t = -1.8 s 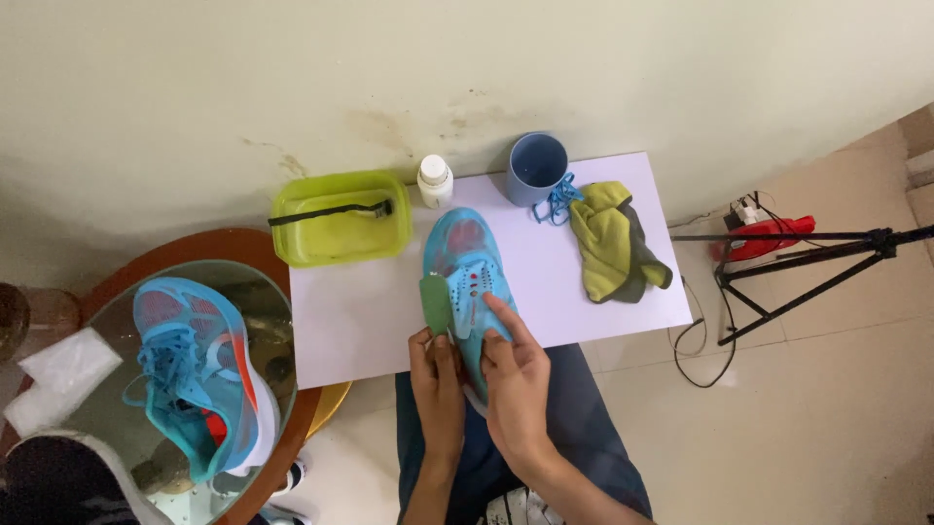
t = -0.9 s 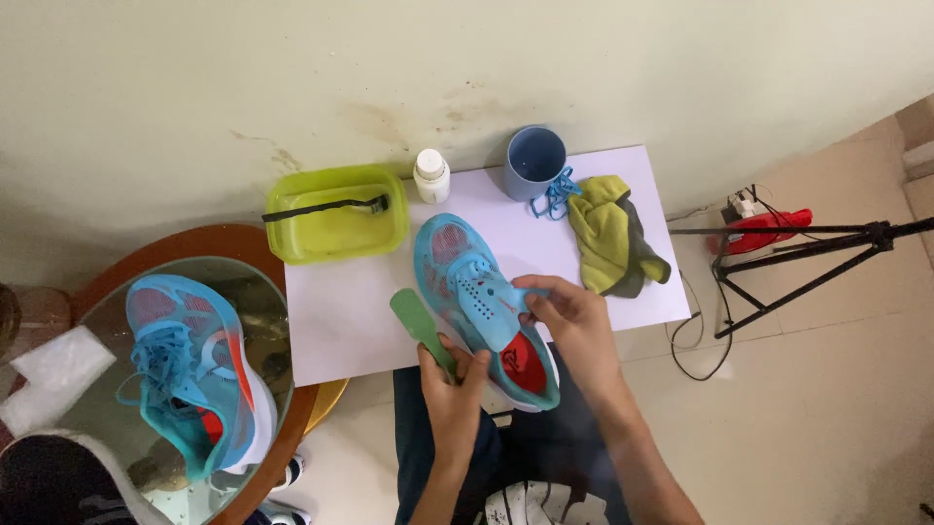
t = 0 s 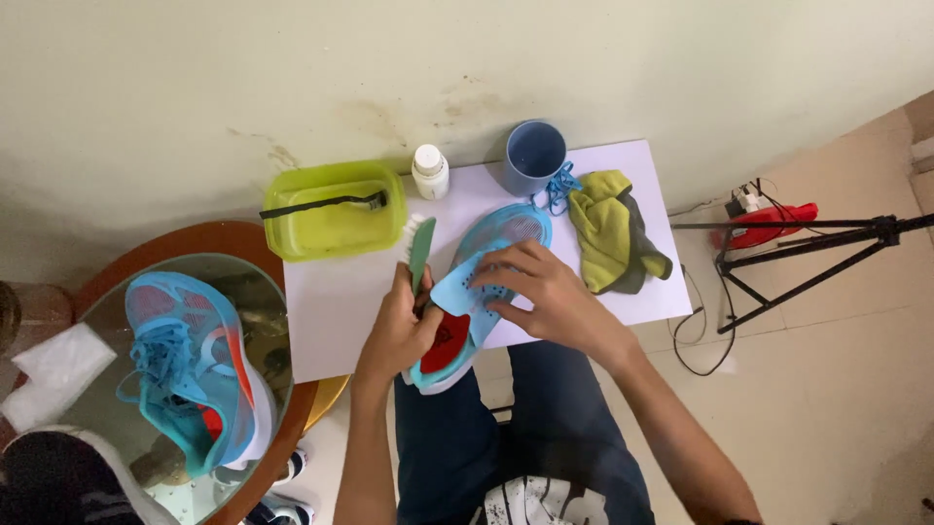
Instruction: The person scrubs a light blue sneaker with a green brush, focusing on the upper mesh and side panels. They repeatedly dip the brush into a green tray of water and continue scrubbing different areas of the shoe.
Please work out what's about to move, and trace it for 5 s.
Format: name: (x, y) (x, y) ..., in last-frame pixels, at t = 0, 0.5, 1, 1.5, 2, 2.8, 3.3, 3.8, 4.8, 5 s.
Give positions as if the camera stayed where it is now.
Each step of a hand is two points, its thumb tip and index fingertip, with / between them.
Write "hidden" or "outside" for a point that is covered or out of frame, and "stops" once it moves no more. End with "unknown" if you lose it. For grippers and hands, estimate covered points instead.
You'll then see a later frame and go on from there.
light blue sneaker without laces: (476, 295) (469, 289) (478, 275) (469, 282) (481, 292) stops
green brush with white bristles: (419, 258) (417, 236) (409, 266) (445, 284) (436, 276) (332, 238) (341, 226) (324, 220) (412, 308) (485, 322)
left hand: (438, 307)/(435, 290) (429, 295)/(417, 271) (446, 306)/(404, 293) (454, 299)/(447, 310) (449, 297)/(433, 290) (305, 244)/(296, 236) (323, 225)/(310, 218) (297, 224)/(281, 218) (403, 308)/(389, 306) (483, 323)/(462, 323)
right hand: (487, 300)/(471, 282) (472, 313)/(464, 298) (474, 305)/(467, 293) (483, 289)/(504, 293) (488, 292)/(483, 300) (491, 284)/(492, 306) (486, 298)/(482, 306) (485, 299)/(490, 310) (481, 288)/(501, 309) (482, 286)/(505, 305)

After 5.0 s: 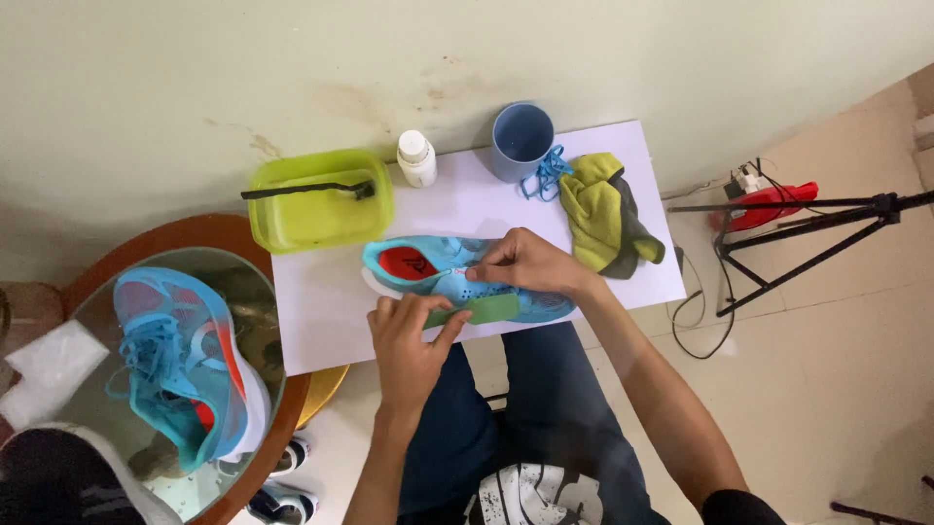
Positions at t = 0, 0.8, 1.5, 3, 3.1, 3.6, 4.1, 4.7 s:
light blue sneaker without laces: (467, 279) (465, 277) (464, 279) (455, 312) (454, 310) (459, 336) (461, 323) (465, 340)
green brush with white bristles: (473, 311) (392, 299) (441, 308) (446, 340) (422, 328) (391, 327) (415, 339) (413, 346)
left hand: (471, 311)/(450, 312) (387, 297)/(364, 311) (437, 306)/(413, 314) (441, 338)/(417, 345) (414, 329)/(394, 339) (383, 330)/(367, 342) (408, 345)/(391, 355) (396, 349)/(389, 356)
right hand: (469, 274)/(493, 293) (466, 266)/(485, 289) (469, 268)/(469, 284) (464, 291)/(457, 311) (467, 286)/(462, 310) (459, 308)/(474, 343) (463, 295)/(475, 324) (461, 310)/(466, 342)

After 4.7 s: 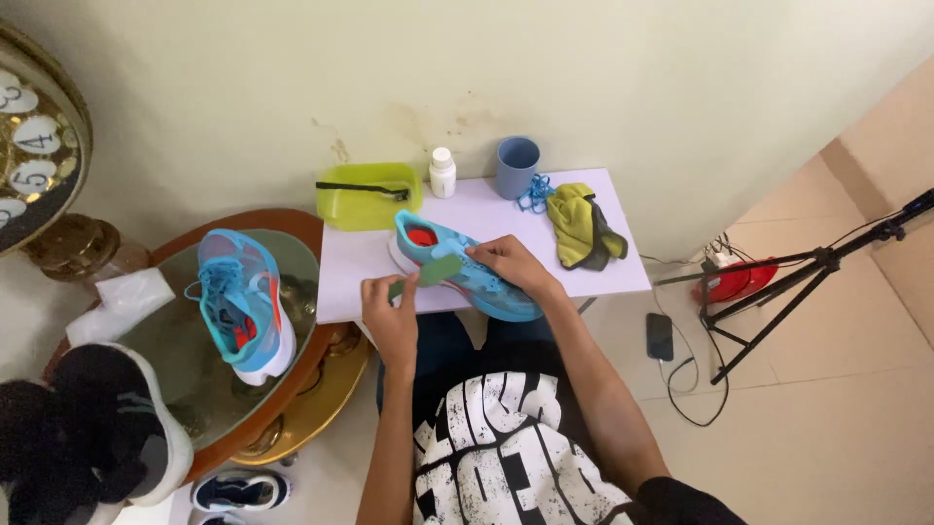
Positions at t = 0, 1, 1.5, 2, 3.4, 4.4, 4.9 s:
green brush with white bristles: (426, 276) (445, 265) (414, 258) (449, 267) (411, 263) (425, 273) (470, 296)
left hand: (413, 275)/(407, 282) (440, 268)/(423, 273) (411, 268)/(401, 275) (450, 274)/(437, 288) (412, 277)/(407, 296) (425, 286)/(418, 306) (470, 306)/(442, 323)

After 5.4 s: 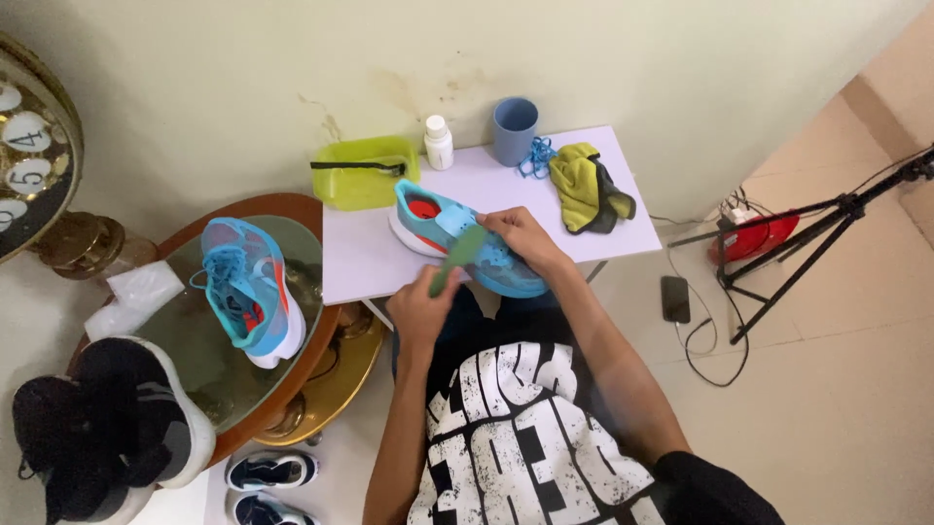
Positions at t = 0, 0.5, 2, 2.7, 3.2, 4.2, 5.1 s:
green brush with white bristles: (458, 257) (463, 255) (448, 248) (474, 269) (438, 253) (453, 249) (470, 260)
left hand: (463, 273)/(440, 286) (463, 267)/(438, 286) (450, 259)/(429, 279) (474, 282)/(454, 298) (441, 269)/(426, 281) (459, 265)/(439, 279) (474, 275)/(450, 285)
right hand: (482, 216)/(488, 240) (479, 216)/(470, 234) stops

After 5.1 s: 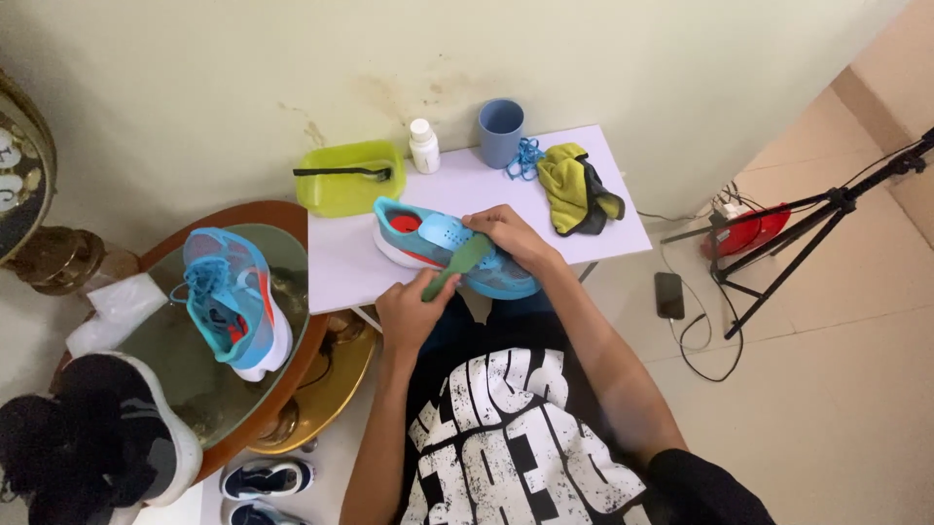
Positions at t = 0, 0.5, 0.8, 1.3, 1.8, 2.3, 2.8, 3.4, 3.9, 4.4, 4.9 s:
light blue sneaker without laces: (454, 249) (458, 234) (454, 223) (451, 226) (444, 211) stops
green brush with white bristles: (458, 264) (447, 243) (435, 234) (421, 230) (428, 234) (428, 235) (441, 237) (421, 228) (432, 229) stops
left hand: (463, 279)/(438, 289) (446, 257)/(425, 270) (438, 243)/(416, 262) (426, 243)/(417, 255) (433, 247)/(418, 257) (431, 247)/(417, 258) (442, 249)/(427, 258) (425, 241)/(414, 251) stops
right hand: (462, 215)/(461, 238) (462, 196)/(465, 220) (458, 186)/(459, 206) (454, 197)/(453, 219) (451, 185)/(464, 212) (450, 204)/(439, 208) (455, 194)/(441, 203) (457, 202)/(444, 202) stops

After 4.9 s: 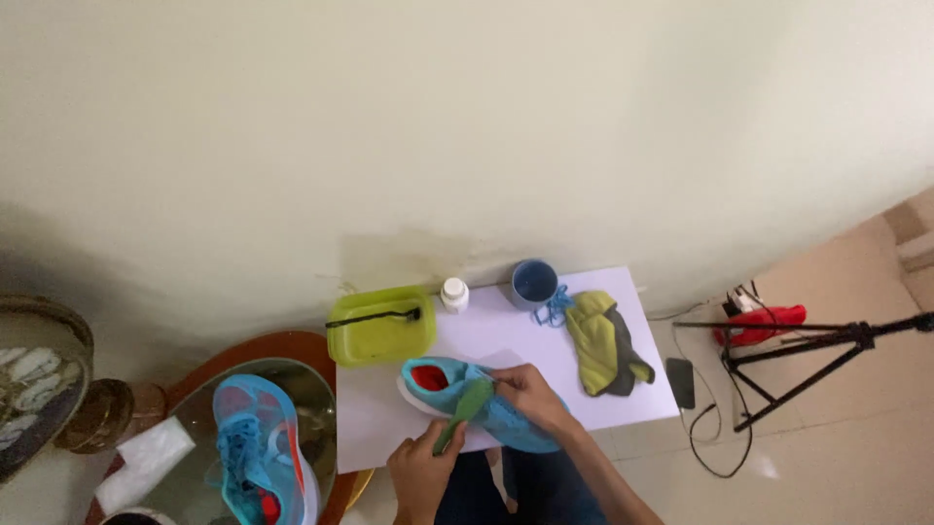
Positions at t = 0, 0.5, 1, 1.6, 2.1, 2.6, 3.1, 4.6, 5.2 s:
green brush with white bristles: (464, 413) (454, 410) (456, 419) (475, 429) (459, 423) (447, 420) (454, 423) (433, 418) (469, 446)
left hand: (463, 425)/(448, 435) (456, 427)/(444, 431) (460, 436)/(447, 447) (480, 447)/(465, 452) (462, 439)/(447, 449) (447, 433)/(437, 449) (454, 436)/(444, 452) (438, 436)/(429, 445) (467, 460)/(454, 468)
right hand: (496, 387)/(472, 388) (500, 377)/(494, 396) (495, 381)/(482, 391) (499, 384)/(483, 395) (495, 383)/(479, 388) (494, 380)/(477, 382) (493, 380)/(477, 386) (493, 389)/(479, 399) (498, 394)/(483, 394)

